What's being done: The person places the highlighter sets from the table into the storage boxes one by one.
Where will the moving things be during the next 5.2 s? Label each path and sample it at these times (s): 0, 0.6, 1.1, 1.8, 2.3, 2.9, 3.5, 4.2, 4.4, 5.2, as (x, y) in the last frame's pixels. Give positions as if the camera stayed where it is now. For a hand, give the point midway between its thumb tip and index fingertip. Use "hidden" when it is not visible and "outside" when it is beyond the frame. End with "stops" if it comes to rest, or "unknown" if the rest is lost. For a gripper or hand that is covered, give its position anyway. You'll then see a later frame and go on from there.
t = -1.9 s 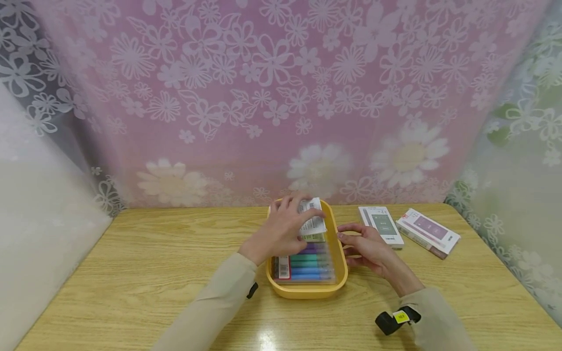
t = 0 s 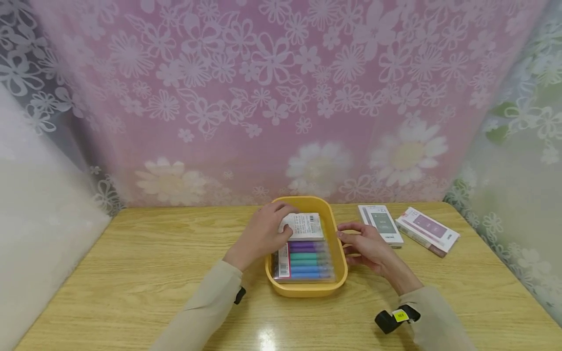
left hand: (300, 219) (272, 226) (273, 234) stops
right hand: (340, 230) (341, 230) (341, 230) (341, 232) (345, 231) (375, 221) (377, 228) (378, 238) (382, 239) (384, 238)

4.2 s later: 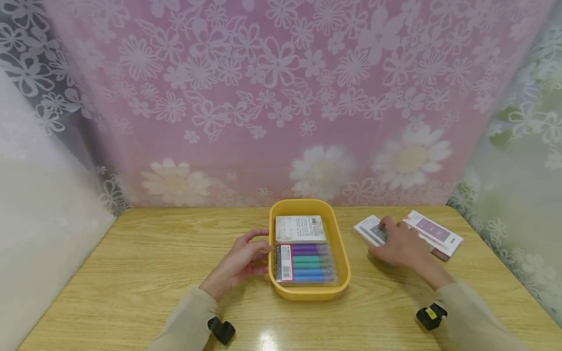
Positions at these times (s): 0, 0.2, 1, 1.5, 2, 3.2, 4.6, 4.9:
white highlighter box with green panel: (380, 235) (384, 235) (384, 235) (372, 236) (362, 237) (327, 242) (307, 263) (307, 264)
right hand: (380, 238) (384, 239) (386, 239) (376, 241) (365, 242) (333, 250) (317, 268) (318, 269)

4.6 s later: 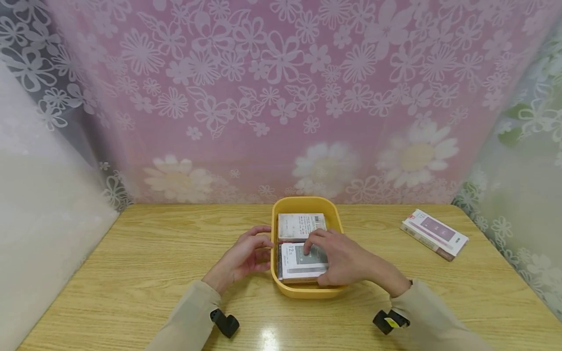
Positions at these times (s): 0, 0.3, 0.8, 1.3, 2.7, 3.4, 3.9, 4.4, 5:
right hand: (320, 267) (321, 268) (318, 258) (332, 240) (388, 224) (404, 224) (420, 222) (425, 229) (425, 231)

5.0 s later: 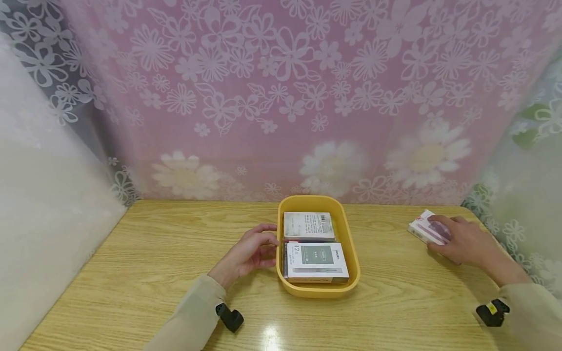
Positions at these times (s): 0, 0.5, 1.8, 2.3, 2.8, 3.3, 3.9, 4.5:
white highlighter box with purple panel: (441, 233) (432, 230) (395, 224) (379, 221) (361, 217) (344, 213) (332, 212) (318, 214)
right hand: (433, 232) (425, 231) (391, 228) (374, 225) (356, 222) (342, 219) (331, 217) (316, 219)

